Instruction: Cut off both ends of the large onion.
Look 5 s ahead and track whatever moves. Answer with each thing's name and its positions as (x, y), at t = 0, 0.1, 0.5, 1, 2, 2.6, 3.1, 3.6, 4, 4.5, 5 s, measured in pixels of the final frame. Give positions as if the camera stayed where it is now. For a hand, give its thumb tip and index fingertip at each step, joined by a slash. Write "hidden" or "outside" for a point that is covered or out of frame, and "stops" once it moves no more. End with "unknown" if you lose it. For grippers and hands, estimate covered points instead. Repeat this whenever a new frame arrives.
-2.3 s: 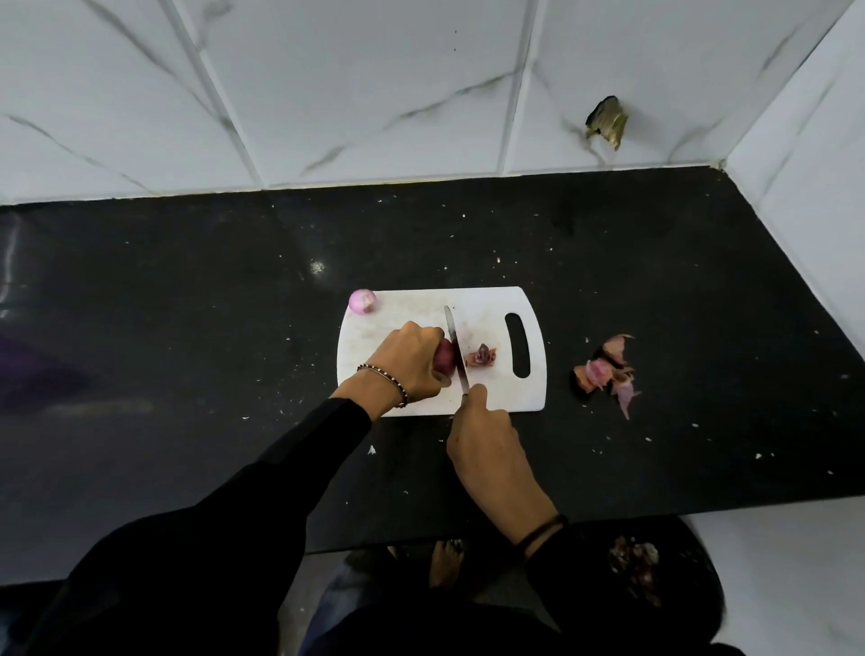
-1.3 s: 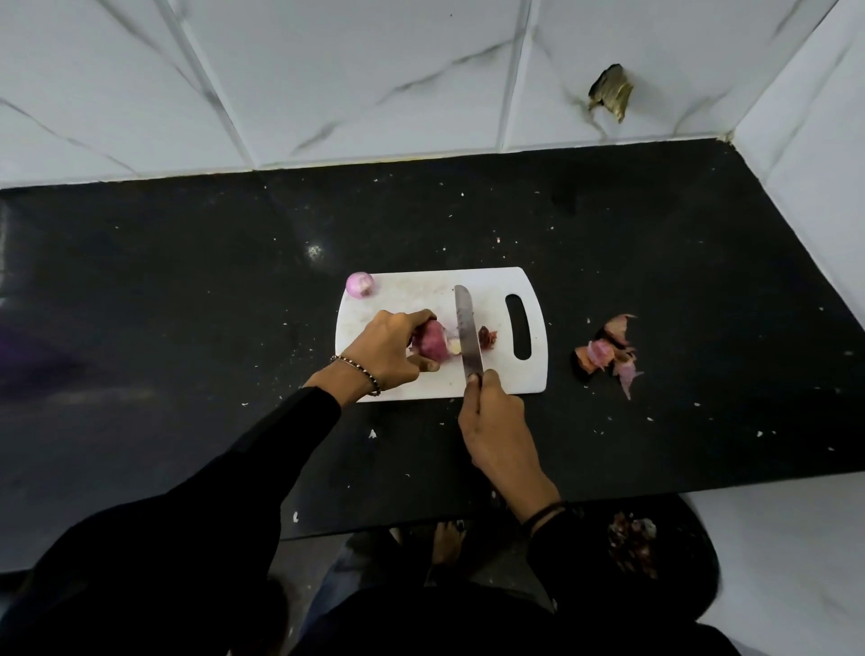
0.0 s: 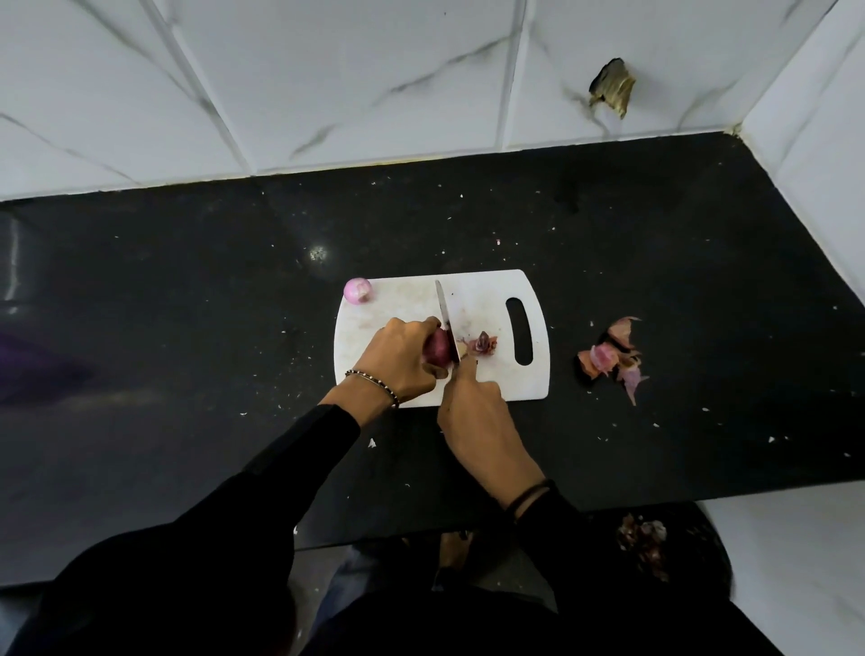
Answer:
large red onion: (437, 348) (438, 348) (438, 348) (436, 355) (435, 359) (435, 359) (435, 359) (436, 355) (427, 354) (417, 357) (418, 359)
black-handled kitchen knife: (453, 349) (456, 356) (457, 357) (467, 367) (462, 360) (454, 354) (458, 371) (455, 370) (457, 375) (460, 379) (478, 369)
left hand: (436, 364)/(432, 337) (441, 365)/(432, 338) (441, 364)/(434, 334) (446, 384)/(441, 327) (438, 400)/(438, 332) (432, 395)/(434, 335) (449, 397)/(435, 331) (455, 388)/(437, 325) (446, 386)/(432, 331) (433, 388)/(422, 338) (432, 387)/(421, 330)
right hand: (457, 391)/(464, 356) (462, 398)/(466, 370) (457, 396)/(467, 367) (464, 390)/(467, 398) (455, 385)/(466, 361) (446, 392)/(471, 347) (460, 406)/(462, 390) (459, 407)/(464, 386) (460, 408)/(463, 398) (459, 390)/(461, 405) (479, 378)/(481, 402)

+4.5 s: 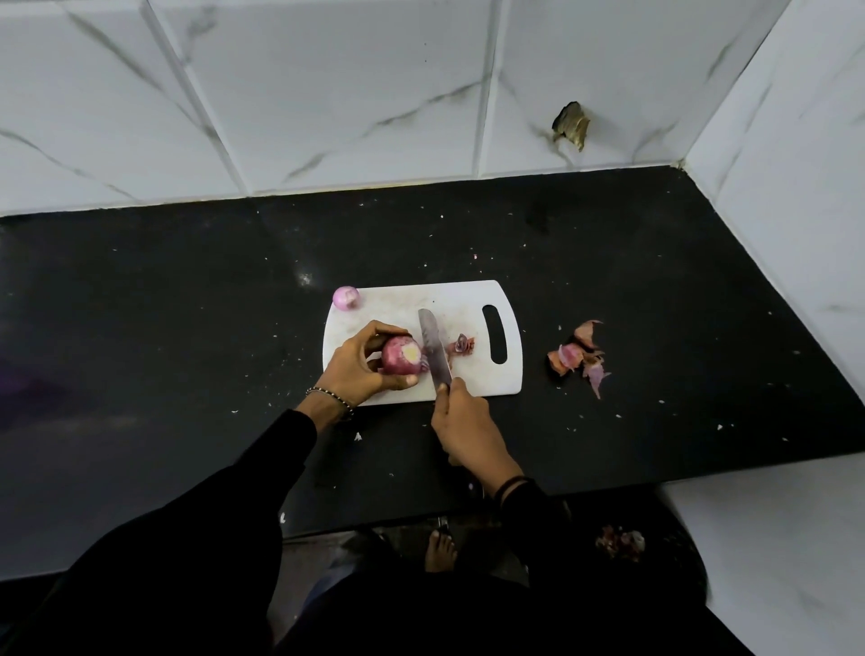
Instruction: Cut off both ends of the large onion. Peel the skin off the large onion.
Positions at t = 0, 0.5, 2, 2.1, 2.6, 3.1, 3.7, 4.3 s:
large red onion: (401, 356) (402, 358) (419, 365) (420, 365) (420, 358) (421, 352) (454, 349) (539, 348)
black-handled kitchen knife: (441, 372) (457, 362) (444, 377) stops
dark papery onion end piece: (462, 345) (462, 345) hidden hidden hidden (461, 343) (499, 346) hidden
pale round onion end slice: (423, 364) (423, 364) (454, 342) (457, 342) (472, 343) (485, 341) (517, 339) hidden
left hand: (416, 384)/(406, 338) (415, 384)/(405, 332) (437, 391)/(421, 338) (438, 393)/(422, 337) (433, 383)/(415, 340) (440, 372)/(419, 332) (470, 370)/(452, 329) (553, 363)/(540, 340)
right hand: (439, 383)/(441, 399) (458, 372)/(460, 396) (444, 336)/(447, 352) (446, 337)/(443, 348) (472, 342)/(465, 340) (462, 334)/(478, 328) (499, 340)/(509, 340) (563, 350)/(571, 336)

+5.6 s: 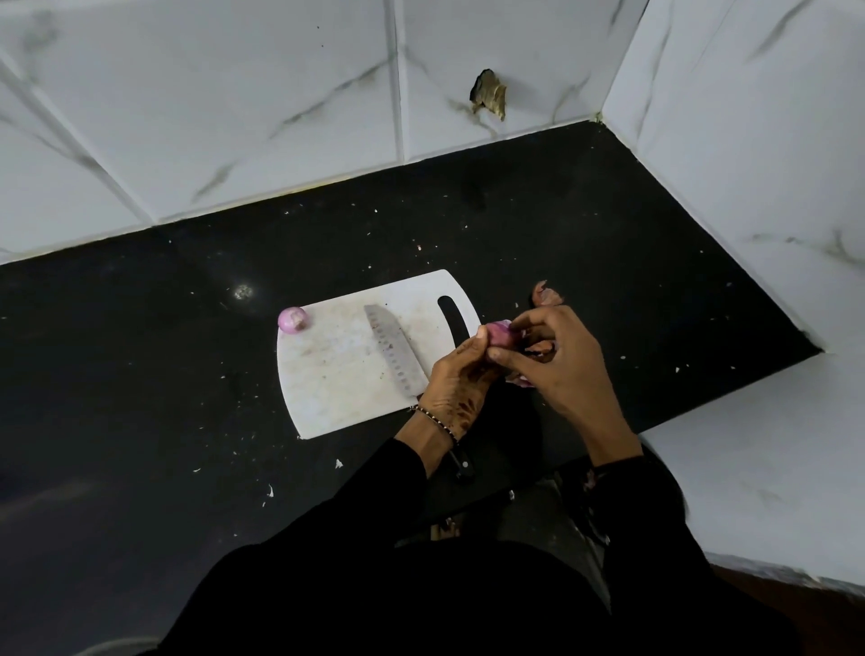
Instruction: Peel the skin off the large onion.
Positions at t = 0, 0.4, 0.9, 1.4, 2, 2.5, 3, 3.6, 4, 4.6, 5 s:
large red onion: (499, 335) (492, 343) (492, 340) (487, 348) (502, 362) (501, 366) (502, 354) (493, 353) (491, 339) stops
left hand: (486, 330)/(508, 332) (476, 336)/(505, 341) (476, 333)/(496, 340) (490, 342)/(491, 339) (505, 366)/(507, 348) (505, 380)/(505, 349) (503, 362)/(506, 339) (496, 352)/(498, 339) (489, 333)/(494, 336) (507, 351)/(497, 328) (507, 351)/(487, 325)
right hand: (491, 354)/(511, 327) (485, 360)/(503, 345) (491, 349)/(500, 320) (470, 374)/(491, 325) (487, 383)/(511, 349) (489, 391)/(511, 366) (486, 381)/(519, 341) (515, 347)/(514, 337) (528, 336)/(524, 329) (525, 331)/(522, 319) (509, 345)/(520, 323)

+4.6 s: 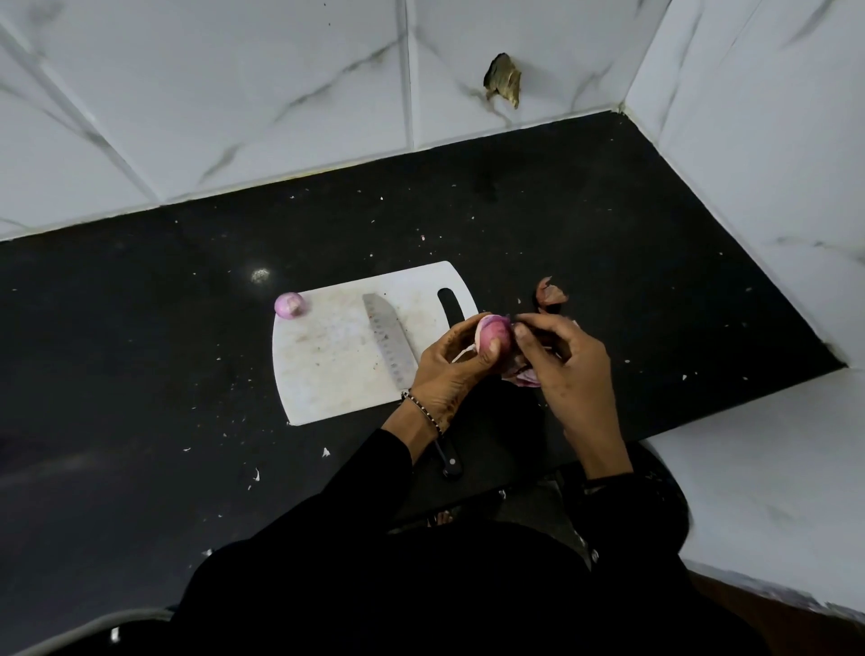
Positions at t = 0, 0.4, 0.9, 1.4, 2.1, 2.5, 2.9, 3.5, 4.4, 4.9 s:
large red onion: (495, 337) (490, 337) (483, 347) (483, 350) (481, 352) (484, 352) (486, 357) (490, 355) stops
left hand: (501, 347)/(493, 324) (500, 348)/(484, 320) (491, 364)/(483, 329) (494, 370)/(487, 333) (495, 363)/(484, 341) (501, 372)/(477, 337) (505, 385)/(477, 337) (503, 386)/(490, 340) stops
right hand: (519, 328)/(518, 316) (500, 342)/(515, 319) (487, 349)/(497, 345) (499, 352)/(506, 331) (506, 343)/(502, 335) (533, 347)/(536, 335) (497, 358)/(505, 337) (479, 368)/(505, 359) (489, 368)/(508, 354) (493, 365)/(512, 345)

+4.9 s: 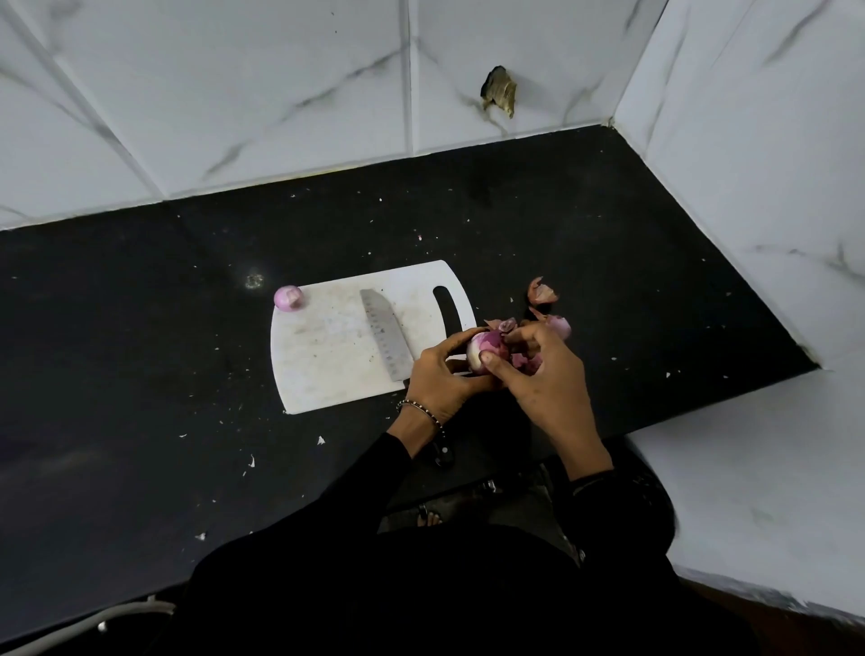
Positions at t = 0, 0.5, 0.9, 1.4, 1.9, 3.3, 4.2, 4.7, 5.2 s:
large red onion: (487, 352) (484, 354) (486, 363) (477, 366) (481, 361) (490, 334) (489, 336) (479, 332) (485, 338)
left hand: (500, 377)/(486, 332) (496, 382)/(483, 337) (510, 393)/(487, 345) (504, 387)/(469, 350) (504, 392)/(476, 345) (502, 355)/(480, 315) (515, 348)/(480, 325) (500, 336)/(468, 324) (503, 339)/(477, 331)
right hand: (485, 355)/(504, 337) (485, 358)/(506, 343) (494, 364)/(502, 359) (512, 360)/(512, 348) (527, 350)/(521, 338) (492, 341)/(512, 322) (537, 326)/(543, 321) (530, 356)/(534, 328) (508, 441)/(521, 409)

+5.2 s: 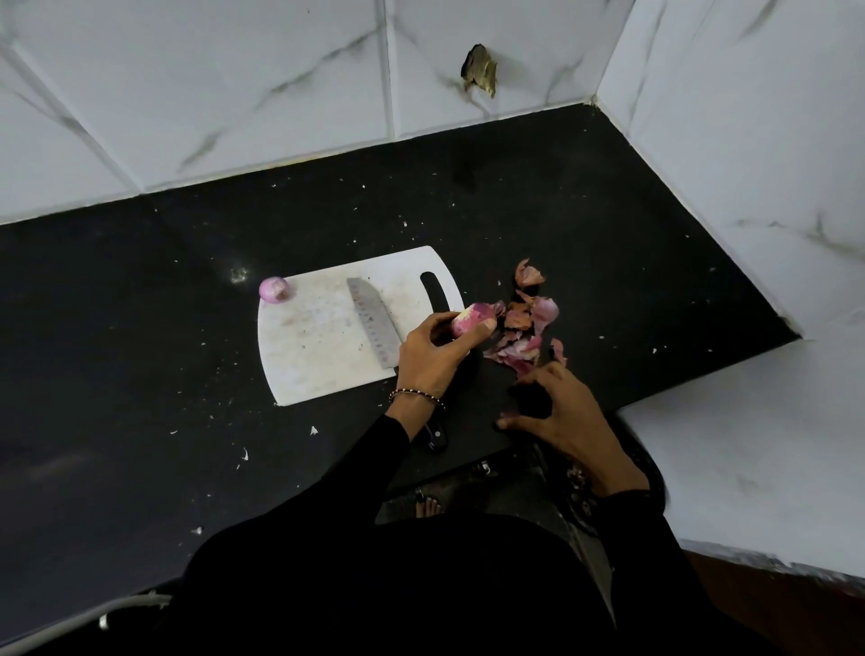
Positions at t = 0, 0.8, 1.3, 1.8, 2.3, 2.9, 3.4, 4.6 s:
large red onion: (473, 322) (478, 327) (477, 333) (474, 331) (481, 331) (478, 326) (488, 329) (487, 333)
small pink onion skin scrap: (508, 421) (511, 398) (513, 383) stops
left hand: (491, 321)/(465, 315) (475, 317)/(484, 311) (471, 312)/(480, 330) (466, 306)/(482, 330) (478, 316)/(477, 336) (471, 306)/(483, 321) (487, 301)/(504, 318) (493, 315)/(504, 322)
right hand: (500, 423)/(512, 390) (481, 355)/(492, 316) (498, 340)/(497, 333) (523, 327)/(523, 318) (502, 335)/(503, 329) (525, 330)/(528, 320) (500, 332)/(508, 313) (489, 344)/(502, 339)

